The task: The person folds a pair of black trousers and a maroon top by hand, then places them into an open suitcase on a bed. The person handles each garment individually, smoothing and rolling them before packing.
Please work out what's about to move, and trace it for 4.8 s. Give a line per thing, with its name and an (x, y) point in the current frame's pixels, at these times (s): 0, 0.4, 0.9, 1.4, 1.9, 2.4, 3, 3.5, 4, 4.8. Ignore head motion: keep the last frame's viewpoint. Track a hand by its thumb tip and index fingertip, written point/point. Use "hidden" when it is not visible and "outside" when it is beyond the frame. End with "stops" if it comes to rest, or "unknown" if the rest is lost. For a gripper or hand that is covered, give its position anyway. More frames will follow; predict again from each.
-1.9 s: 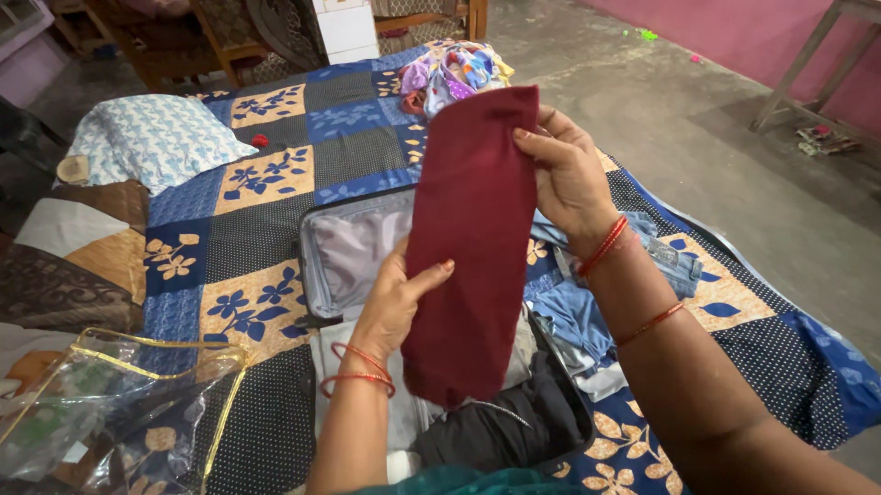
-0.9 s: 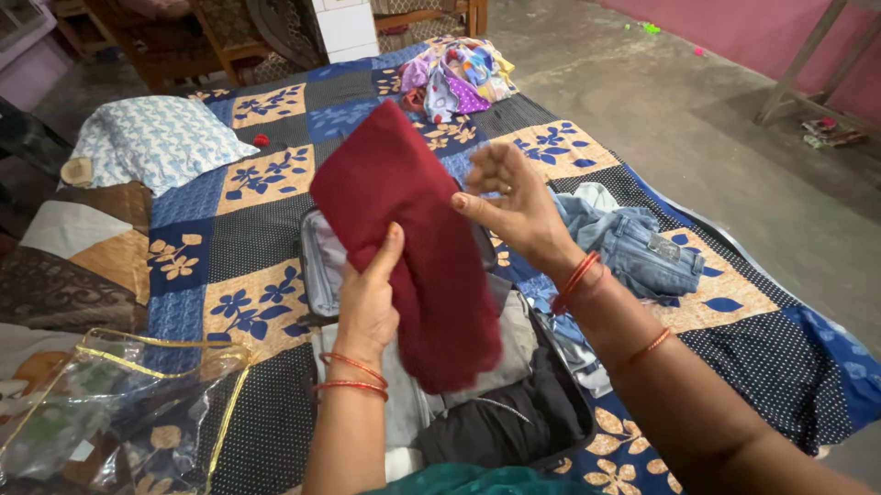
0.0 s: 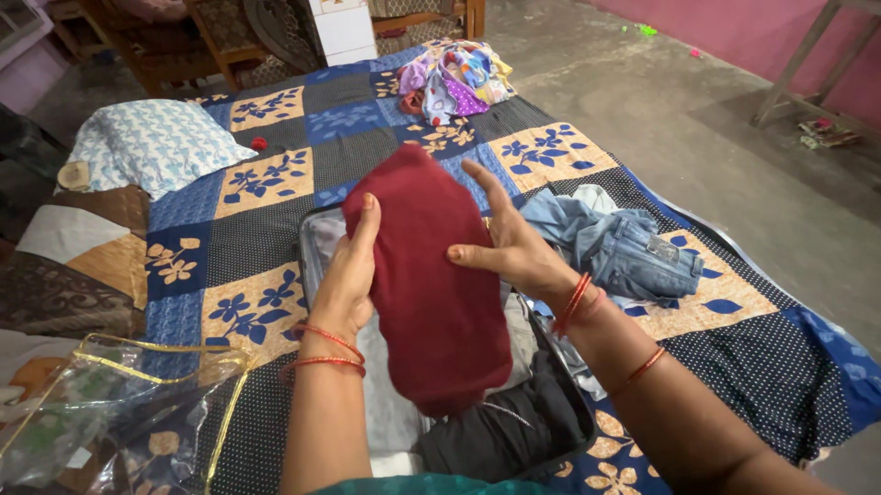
maroon top: (429, 279) (446, 276) (443, 275) (439, 273) (449, 260) (446, 285) (447, 293) (467, 295) (473, 311) (472, 318)
left hand: (364, 203)/(379, 221) (374, 225)/(329, 202) (428, 270)/(389, 186) (415, 234)/(368, 175) (391, 242)/(357, 222) (421, 257)/(414, 226) (386, 234)/(405, 226) (458, 272)/(425, 230) (456, 257)/(434, 243) (453, 251)/(440, 216)
right hand: (450, 254)/(462, 167) (468, 218)/(450, 197) (472, 262)/(456, 165) (470, 233)/(457, 165) (478, 254)/(477, 149) (466, 264)/(447, 231) (475, 235)/(454, 215) (467, 249)/(460, 222) (469, 254)/(463, 225) (498, 232)/(468, 219)

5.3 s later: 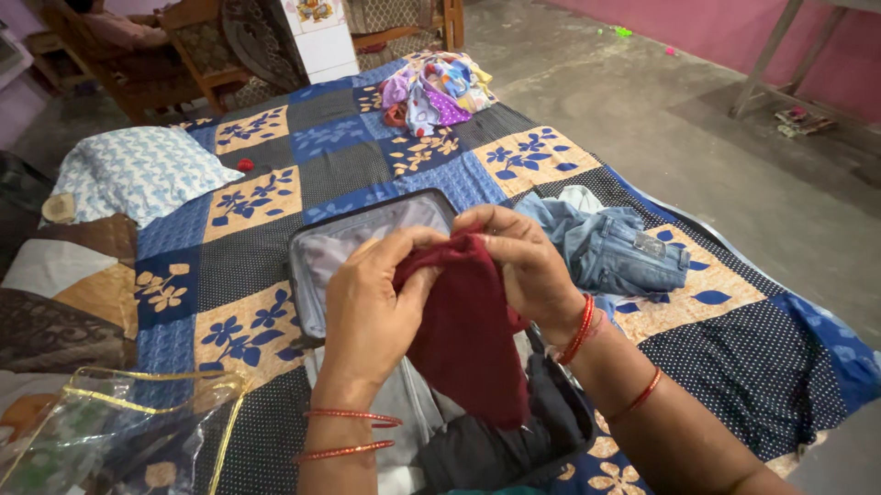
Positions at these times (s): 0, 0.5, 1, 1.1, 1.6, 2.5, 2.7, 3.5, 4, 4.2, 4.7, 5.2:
maroon top: (463, 327) (473, 325) (443, 303) (444, 299) (447, 294) (442, 316) (435, 321) (448, 300) (448, 307) (452, 301) (443, 315) (453, 311)
left hand: (437, 267)/(439, 242) (446, 267)/(448, 246) (414, 225)/(383, 185) (408, 226)/(338, 178) (406, 254)/(360, 216) (425, 285)/(375, 212) (404, 273)/(352, 216) (417, 273)/(354, 205) (415, 267)/(383, 208) (435, 297)/(403, 220) (410, 263)/(367, 210) (440, 300)/(383, 222)
right hand: (483, 238)/(463, 223) (497, 226)/(467, 222) (454, 282)/(436, 270) (459, 269)/(441, 262) (468, 248)/(476, 183) (469, 292)/(458, 198) (468, 321)/(453, 207) (470, 264)/(455, 197) (471, 284)/(449, 202) (474, 293)/(448, 205) (469, 277)/(464, 197) (472, 258)/(465, 194)

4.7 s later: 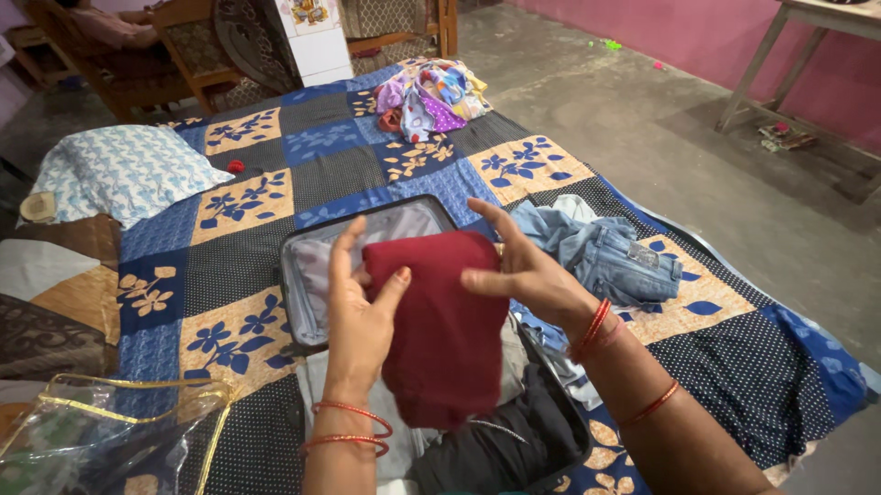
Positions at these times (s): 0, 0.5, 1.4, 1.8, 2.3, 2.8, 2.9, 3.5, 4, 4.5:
maroon top: (439, 325) (449, 320) (435, 303) (438, 276) (428, 276) (448, 318) (448, 324) (447, 340) (442, 361) (410, 379)
left hand: (407, 272)/(364, 218) (436, 309)/(380, 231) (400, 237)/(368, 223) (418, 275)/(401, 253) (426, 284)/(385, 247) (433, 320)/(387, 290) (434, 322)/(384, 293) (433, 345)/(389, 318) (429, 360)/(392, 338) (415, 361)/(396, 348)
right hand: (466, 287)/(461, 206) (469, 267)/(462, 203) (467, 303)/(470, 216) (469, 245)/(458, 223) (466, 276)/(460, 219) (473, 302)/(466, 250) (475, 306)/(466, 256) (472, 322)/(465, 289) (464, 342)/(455, 312) (457, 340)/(463, 314)

